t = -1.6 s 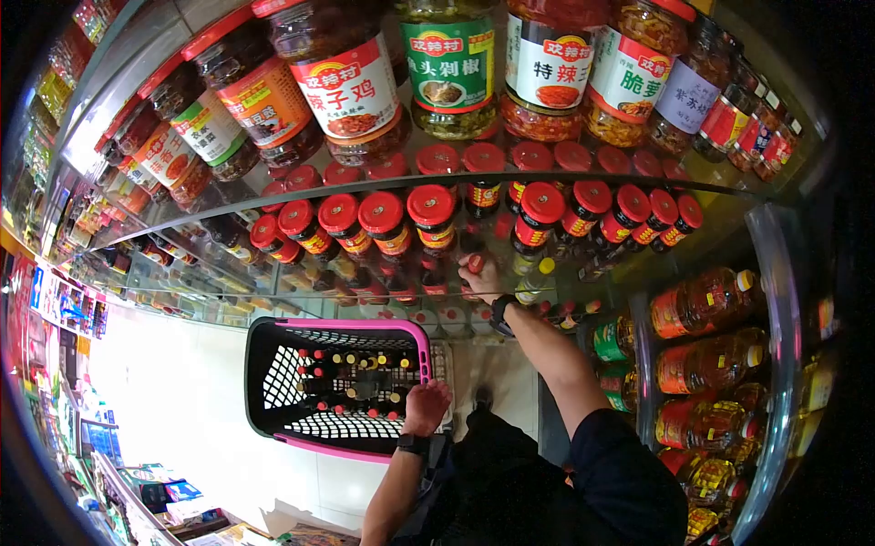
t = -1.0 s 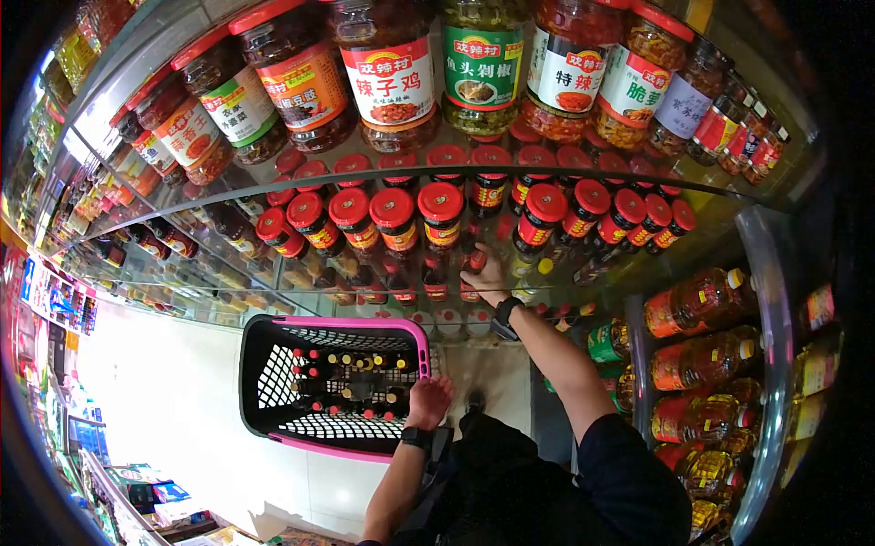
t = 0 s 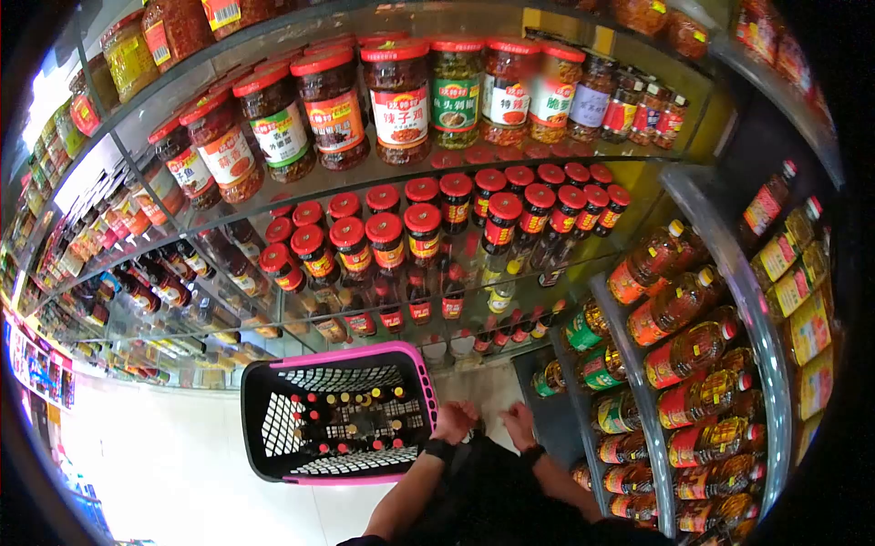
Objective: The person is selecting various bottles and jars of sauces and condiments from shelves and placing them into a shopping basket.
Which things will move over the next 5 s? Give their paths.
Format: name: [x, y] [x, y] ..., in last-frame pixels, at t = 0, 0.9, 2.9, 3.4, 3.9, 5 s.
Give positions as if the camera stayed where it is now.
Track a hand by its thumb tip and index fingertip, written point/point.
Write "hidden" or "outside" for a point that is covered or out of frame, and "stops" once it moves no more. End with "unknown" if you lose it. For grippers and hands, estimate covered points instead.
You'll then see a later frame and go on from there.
dark vinegar bottle with red cap and white label: hidden hidden [353, 444] [354, 437] [319, 428] [249, 438]
left hand: [457, 398]/[456, 403] [472, 506]/[476, 511] [253, 458]/[252, 458] [254, 452]/[253, 453] [270, 439]/[270, 444] [231, 429]/[246, 432]
right hand: [501, 410]/[508, 412] [502, 534]/[505, 539] [351, 434]/[361, 434] [360, 434]/[366, 435] [333, 416]/[344, 426] [292, 418]/[279, 414]

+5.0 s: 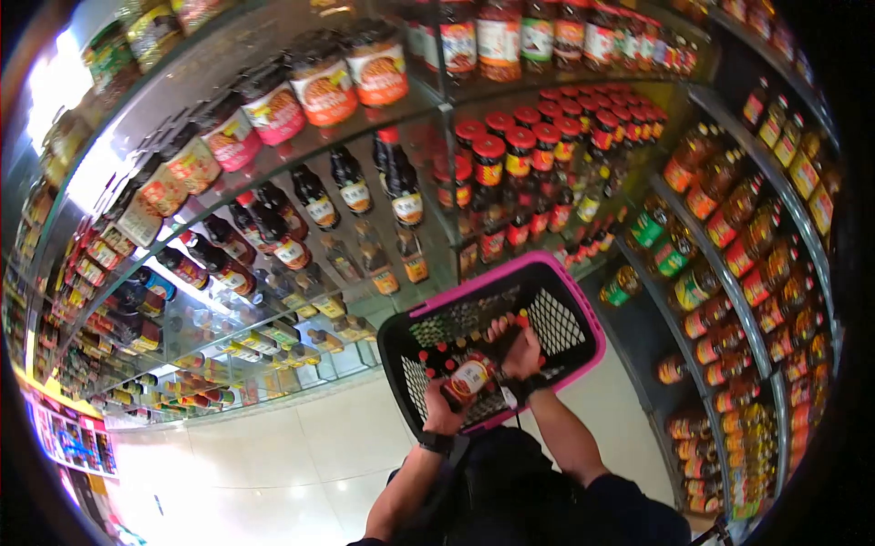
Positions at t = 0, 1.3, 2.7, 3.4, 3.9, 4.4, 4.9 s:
dark vinegar bottle with red cap and white label: [474, 373] [487, 397] [285, 307] [276, 258] [274, 253] [275, 256] [261, 256]
left hand: [444, 376]/[461, 371] [448, 415]/[463, 411] [241, 343]/[255, 335] [248, 292]/[259, 287] [248, 290]/[256, 285] [250, 291]/[253, 280] [249, 290]/[259, 285]
right hand: [526, 318]/[510, 321] [502, 365]/[493, 366] [196, 320]/[199, 314] [198, 265]/[202, 262] [203, 249]/[206, 246] [203, 243]/[204, 240] [201, 239]/[202, 235]

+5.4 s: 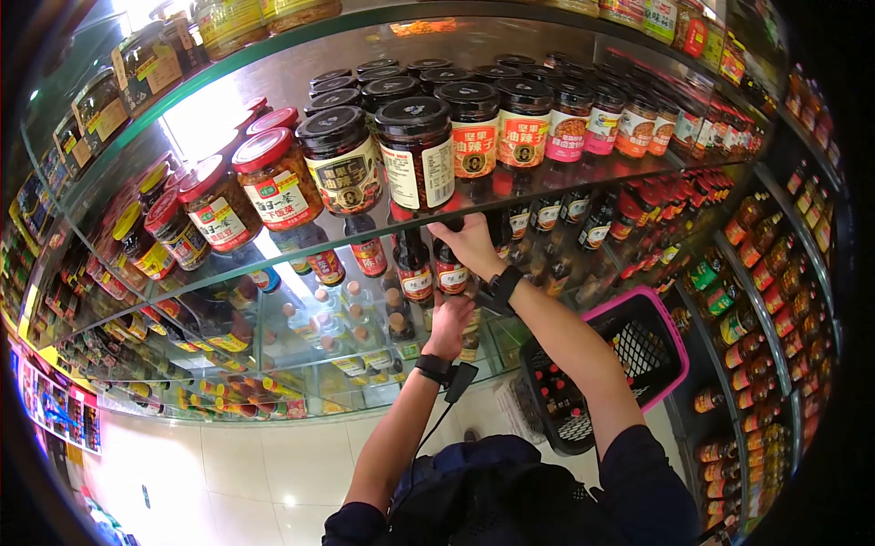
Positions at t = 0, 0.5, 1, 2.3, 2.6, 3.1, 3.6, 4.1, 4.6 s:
dark vinegar bottle with red cap and red label: hidden hidden hidden [554, 381] [554, 381] [554, 381] [552, 384] [572, 374] [624, 338]
left hand: [461, 300]/[461, 290] [455, 295]/[460, 293] [443, 312]/[448, 305] [567, 386]/[571, 385] [589, 389]/[592, 389] [581, 403]/[584, 402] [597, 398]/[597, 394] [586, 393]/[588, 394] [579, 377]/[585, 375]
right hand: [433, 222]/[439, 217] [442, 233]/[459, 189] [491, 306]/[499, 272] [623, 384]/[623, 386] [636, 361]/[636, 358] [618, 332]/[618, 330] [562, 363]/[561, 363] [586, 360]/[587, 354] [645, 297]/[648, 300]

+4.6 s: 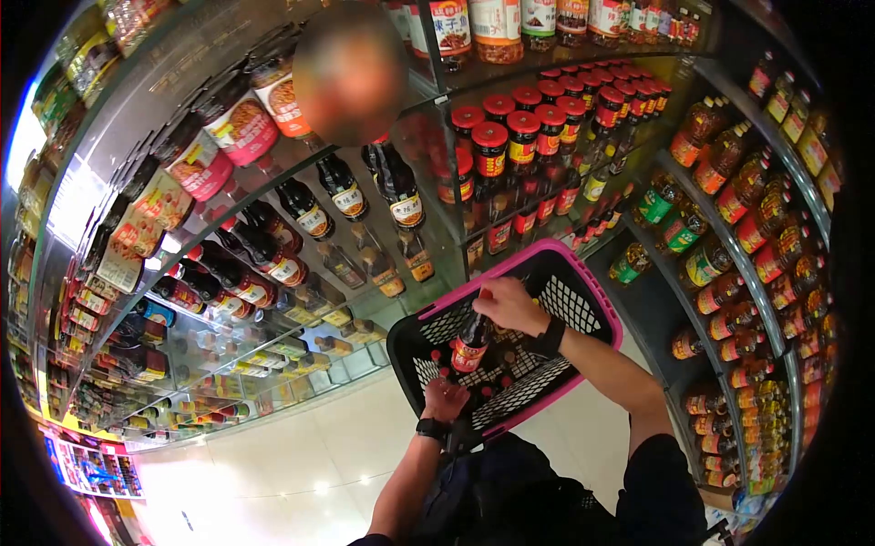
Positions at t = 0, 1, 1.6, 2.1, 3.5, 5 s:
dark vinegar bottle with red cap and red label: [472, 343] [458, 381] [455, 381] [431, 405] [181, 363] [192, 316]
left hand: [442, 377]/[452, 375] [434, 405]/[453, 396] [441, 407]/[456, 395] [411, 433]/[430, 424] [190, 395]/[200, 383] [198, 337]/[210, 334]
right hand: [477, 297]/[490, 298] [445, 332]/[446, 334] [431, 338]/[430, 337] [396, 375]/[398, 376] [123, 353]/[137, 359] [135, 300]/[138, 293]

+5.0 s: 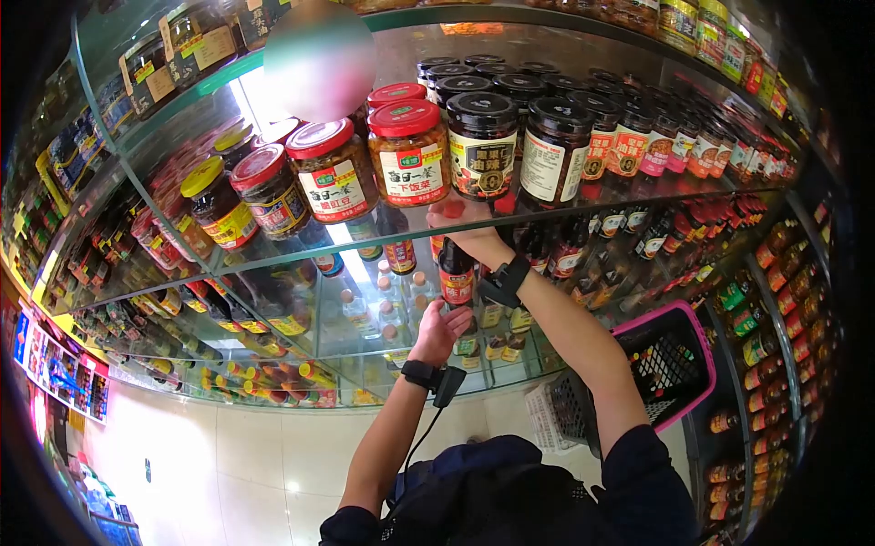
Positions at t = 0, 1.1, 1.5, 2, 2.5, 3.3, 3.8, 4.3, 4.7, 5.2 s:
dark soy sauce bottle with green label: hidden hidden hidden hidden hidden [592, 417] [593, 414] [639, 385] [652, 363] [629, 370]
left hand: [440, 297]/[455, 298] [427, 346]/[439, 339] [439, 394]/[449, 393] [502, 402]/[506, 402] [569, 373]/[573, 375] [566, 380]/[570, 381] [568, 378]/[570, 379] [595, 375]/[597, 378] [615, 365]/[616, 370] [601, 377]/[614, 378]
right hand: [431, 216]/[435, 210] [406, 339]/[396, 331] [477, 400]/[472, 394] [593, 426]/[593, 421] [625, 398]/[627, 402] [590, 406]/[590, 410] [593, 408]/[597, 405] [650, 371]/[657, 372] [696, 324]/[702, 326] [668, 304]/[658, 319]

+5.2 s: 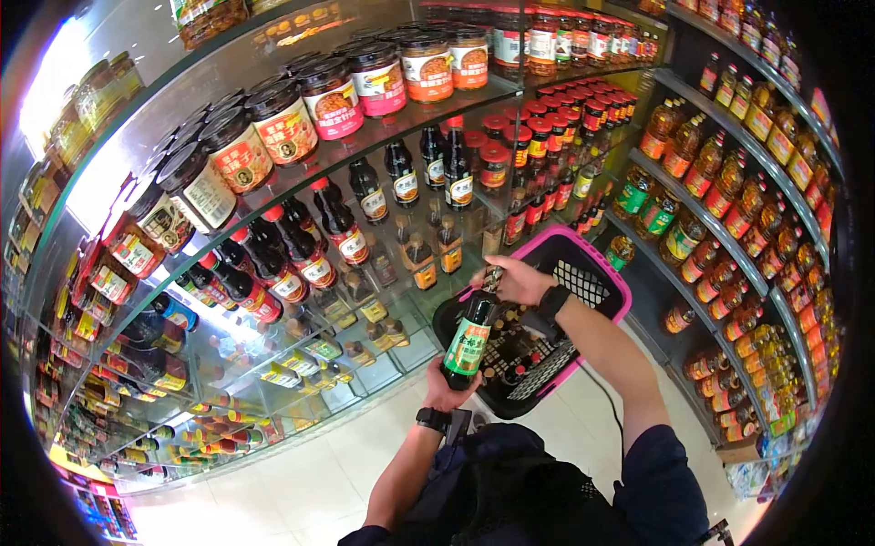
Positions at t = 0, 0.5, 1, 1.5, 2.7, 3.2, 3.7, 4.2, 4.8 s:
dark soy sauce bottle with green label: [470, 340] [461, 346] [471, 363] [461, 384] [312, 496] [245, 499] [213, 495] [171, 478] [152, 451]
left hand: [448, 353]/[467, 349] [436, 370]/[455, 362] [442, 384]/[460, 377] [436, 403]/[451, 394] [311, 508]/[322, 498] [254, 516]/[255, 505] [220, 512]/[220, 504] [166, 482]/[172, 477] [151, 450]/[160, 445]
right hand: [488, 254]/[482, 275] [486, 267]/[470, 280] [502, 289]/[486, 301] [486, 306]/[472, 319] [285, 444]/[280, 459] [212, 465]/[215, 466] [187, 467]/[190, 470] [162, 456]/[163, 457] [149, 457]/[144, 450]

